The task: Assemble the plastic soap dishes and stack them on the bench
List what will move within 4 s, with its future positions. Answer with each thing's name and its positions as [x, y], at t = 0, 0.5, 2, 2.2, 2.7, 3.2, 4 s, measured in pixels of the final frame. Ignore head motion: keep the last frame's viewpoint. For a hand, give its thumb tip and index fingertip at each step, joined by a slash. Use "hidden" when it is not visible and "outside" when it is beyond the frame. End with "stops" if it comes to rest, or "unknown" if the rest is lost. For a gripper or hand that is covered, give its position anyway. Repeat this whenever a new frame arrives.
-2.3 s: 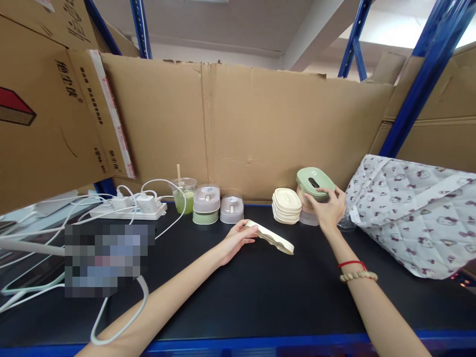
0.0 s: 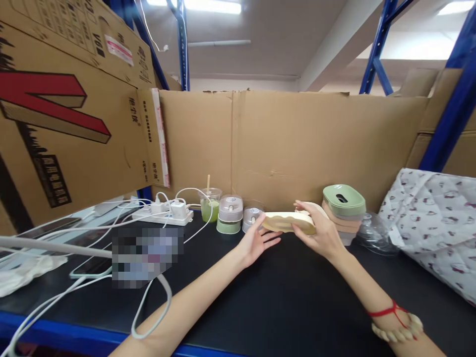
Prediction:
cream soap dish insert: [289, 222] [305, 206] [312, 210] stops
clear plastic lid: [253, 214] [253, 214] [268, 237] [268, 234] [267, 231] [272, 233] [273, 231]
lilac soap dish shell: [251, 222] [251, 222] [270, 246] [270, 244] [269, 240] [274, 241] [275, 239]
left hand: [264, 211]/[273, 217] [280, 248]/[279, 231] [276, 266]/[267, 225] [277, 264]/[261, 217] [275, 262]/[260, 217] [277, 264]/[262, 217] [277, 257]/[263, 222]
right hand: [295, 223]/[294, 203] [311, 215]/[296, 212] [266, 257]/[265, 231] [267, 257]/[266, 229] [266, 253]/[265, 226] [267, 251]/[267, 226] [266, 248]/[268, 228]

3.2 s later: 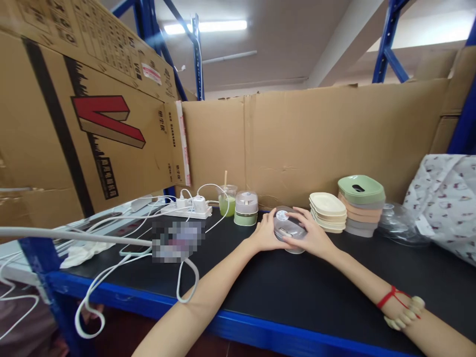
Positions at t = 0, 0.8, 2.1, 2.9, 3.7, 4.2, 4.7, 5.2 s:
clear plastic lid: [288, 224] [288, 223] [285, 208] [345, 247] [355, 248] [332, 219] [419, 183] [395, 211]
lilac soap dish shell: [290, 232] [291, 231] [284, 234] [286, 234] [287, 233] [286, 234] [287, 234] [298, 243]
left hand: [294, 250]/[276, 209] [294, 245]/[278, 214] [292, 246]/[265, 205] [294, 245]/[282, 219] [296, 244]/[284, 220] [295, 243]/[283, 221] [296, 243]/[283, 221] [303, 258]/[293, 224]
right hand: [283, 238]/[282, 215] [282, 237]/[283, 219] [290, 231]/[284, 215] [315, 247]/[306, 221] [356, 261]/[337, 237] [340, 233]/[326, 211] [408, 184]/[443, 181] [390, 210]/[400, 204]

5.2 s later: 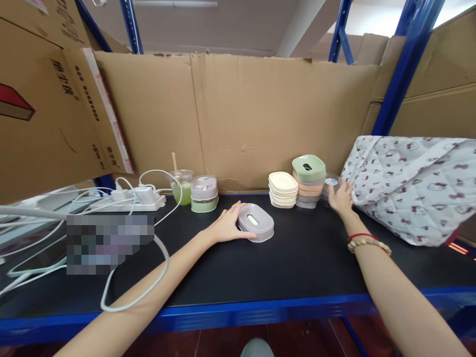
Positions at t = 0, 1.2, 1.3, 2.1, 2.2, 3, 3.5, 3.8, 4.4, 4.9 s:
lilac soap dish shell: [256, 222] [242, 212] [241, 211] [243, 208] [243, 208] [245, 209] [246, 209] [246, 209] [245, 203] [308, 152]
cream soap dish insert: hidden hidden hidden [240, 222] [241, 222] [242, 223] [239, 222] [239, 221] [240, 223] [251, 220]
left hand: [256, 237]/[250, 206] [244, 227]/[229, 195] [244, 227]/[230, 193] [247, 230]/[230, 196] [246, 231]/[230, 195] [247, 231]/[232, 195] [248, 231]/[231, 196] [247, 230]/[232, 196] [248, 229]/[227, 189] [254, 235]/[242, 200]
right hand: [329, 184]/[337, 179] [240, 221]/[242, 210] [242, 215]/[243, 209] [245, 216]/[246, 211] [245, 216]/[246, 212] [245, 219]/[246, 211] [246, 226]/[246, 210] [245, 226]/[246, 210] [248, 224]/[246, 202] [297, 170]/[316, 153]

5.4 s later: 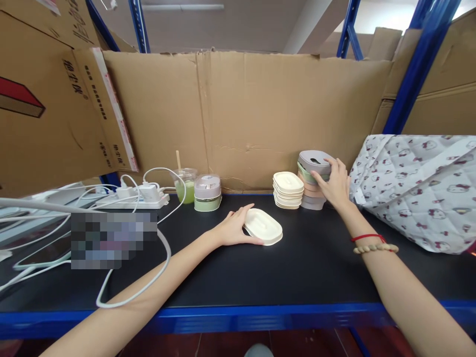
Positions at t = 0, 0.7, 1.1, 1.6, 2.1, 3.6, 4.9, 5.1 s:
cream soap dish insert: [263, 227] [253, 213] [255, 200] [286, 177] stops
clear plastic lid: [207, 182] [207, 182] [207, 182] [207, 182] [207, 182] [230, 182] [245, 203] [247, 203]
lilac soap dish shell: [207, 190] [207, 190] [207, 190] [207, 190] [207, 190] [232, 192] [245, 212] [247, 212]
left hand: [263, 245]/[254, 205] [257, 230]/[244, 194] [243, 199]/[237, 191] [249, 209]/[246, 197] [244, 212]/[246, 200] [230, 198]/[235, 184] [248, 227]/[239, 195] [250, 227]/[243, 198]
right hand: [311, 171]/[322, 160] [249, 228]/[246, 208] [266, 201]/[252, 197] [289, 187]/[279, 179] [287, 190]/[285, 180] [264, 199]/[261, 188] [255, 212]/[249, 204] [254, 212]/[250, 201]

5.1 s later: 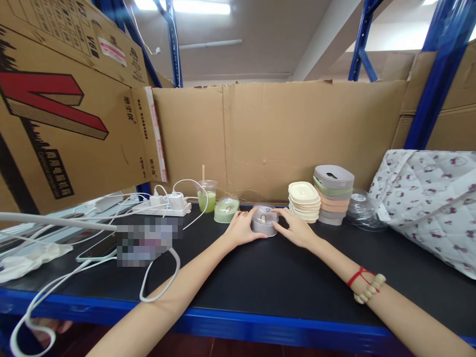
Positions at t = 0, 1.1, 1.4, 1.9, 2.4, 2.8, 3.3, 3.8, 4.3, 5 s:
clear plastic lid: [264, 214] [269, 212] [270, 202] [370, 172] [365, 201] stops
lilac soap dish shell: [264, 223] [270, 224] [270, 223] [273, 223] [279, 226] [281, 229] [274, 222] stops
left hand: [267, 238]/[260, 209] [269, 236]/[264, 210] [268, 231]/[266, 216] [268, 234]/[265, 226] [272, 239]/[272, 230] [273, 242]/[271, 233] [270, 233]/[267, 225] [267, 236]/[264, 222] stops
right hand: [271, 224]/[267, 213] [271, 215]/[270, 205] [268, 227]/[263, 206] [360, 180]/[371, 170] [351, 198]/[361, 194] [356, 202]/[351, 195] [318, 197]/[309, 199] [266, 232]/[266, 220] [265, 231]/[259, 228] [270, 220]/[265, 218]

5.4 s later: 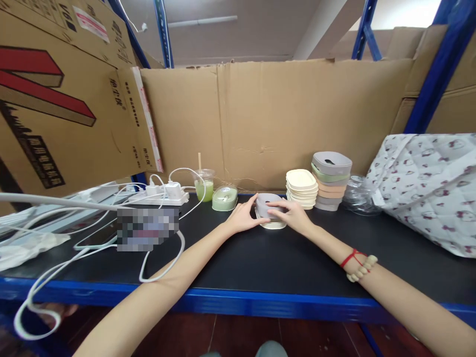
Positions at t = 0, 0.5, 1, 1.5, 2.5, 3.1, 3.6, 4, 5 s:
lilac soap dish shell: [270, 206] [265, 185] [292, 155] [339, 156] [336, 158] stops
cream soap dish insert: [273, 224] [273, 224] [273, 224] [275, 214] [269, 199] [290, 172] [300, 175] stops
green soap dish with clear lid: [225, 198] [225, 198] [225, 198] [225, 198] [225, 198] [225, 198] [244, 199] [266, 206] [271, 213]
left hand: [268, 221]/[259, 194] [263, 207]/[258, 192] [268, 205]/[256, 180] [271, 216]/[272, 213] [266, 210]/[267, 210] [253, 209]/[248, 190] [255, 211]/[256, 203] [263, 220]/[260, 199] [276, 227]/[253, 196]
right hand: [266, 210]/[263, 206] [267, 207]/[259, 204] [304, 182]/[288, 172] [346, 170]/[333, 156] [285, 198]/[281, 190] [300, 189]/[287, 191] [309, 188]/[301, 186] [278, 203]/[274, 190] [268, 209]/[269, 196]

